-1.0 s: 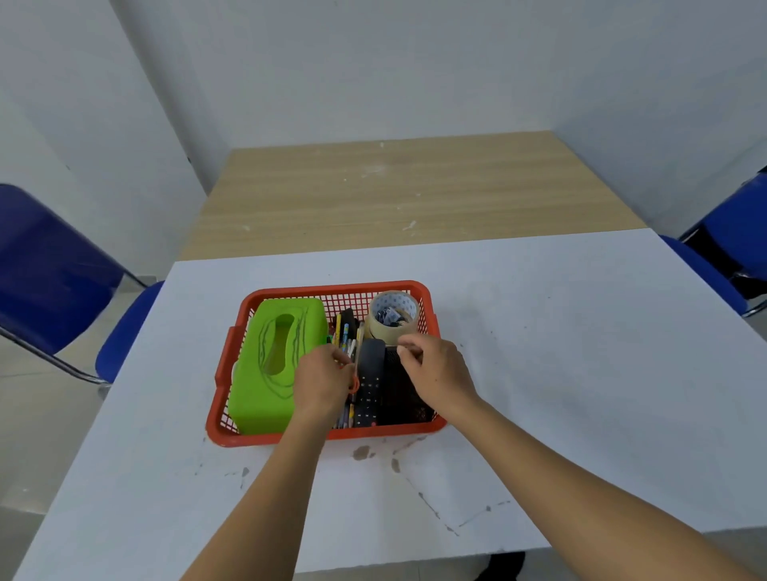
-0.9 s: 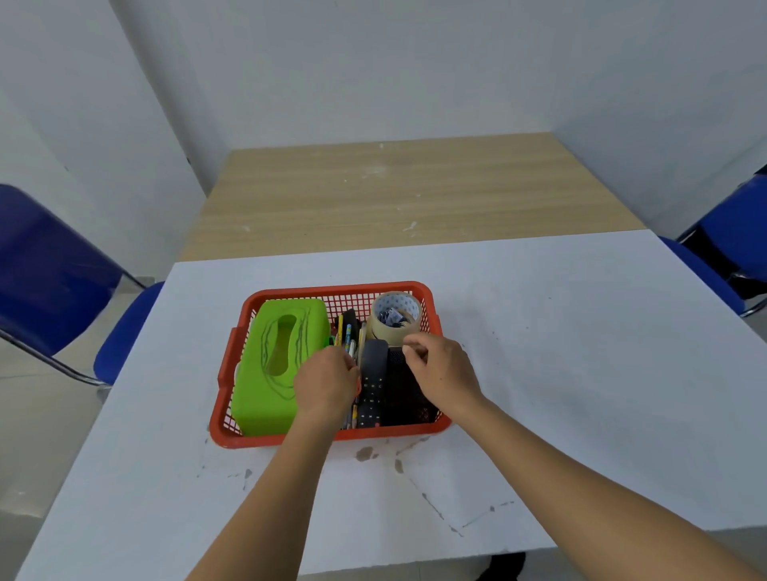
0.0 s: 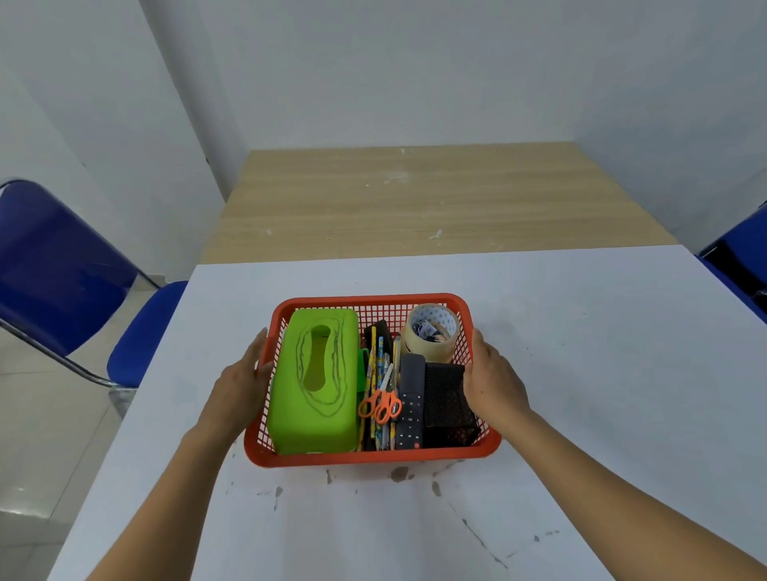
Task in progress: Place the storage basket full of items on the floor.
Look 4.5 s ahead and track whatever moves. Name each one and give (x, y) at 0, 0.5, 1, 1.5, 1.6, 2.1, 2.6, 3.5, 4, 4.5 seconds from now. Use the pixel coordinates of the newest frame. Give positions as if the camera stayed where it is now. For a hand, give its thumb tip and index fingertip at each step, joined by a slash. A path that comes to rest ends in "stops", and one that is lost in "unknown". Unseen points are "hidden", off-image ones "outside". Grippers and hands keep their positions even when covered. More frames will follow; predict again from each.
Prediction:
red plastic storage basket: (372, 379) (369, 379) (363, 372) (300, 446) (283, 479) outside outside hidden hidden hidden
orange-handled scissors: (381, 399) (382, 399) (379, 393) (328, 457) (315, 485) outside outside hidden hidden hidden
left hand: (272, 362)/(264, 330) (278, 380)/(263, 338) (256, 388)/(232, 342) (163, 539)/(104, 491) outside/(64, 557) outside unknown
right hand: (465, 364)/(476, 325) (468, 369)/(483, 326) (467, 350)/(477, 305) (400, 369)/(395, 321) (381, 384)/(373, 336) (290, 526)/(260, 471) outside unknown

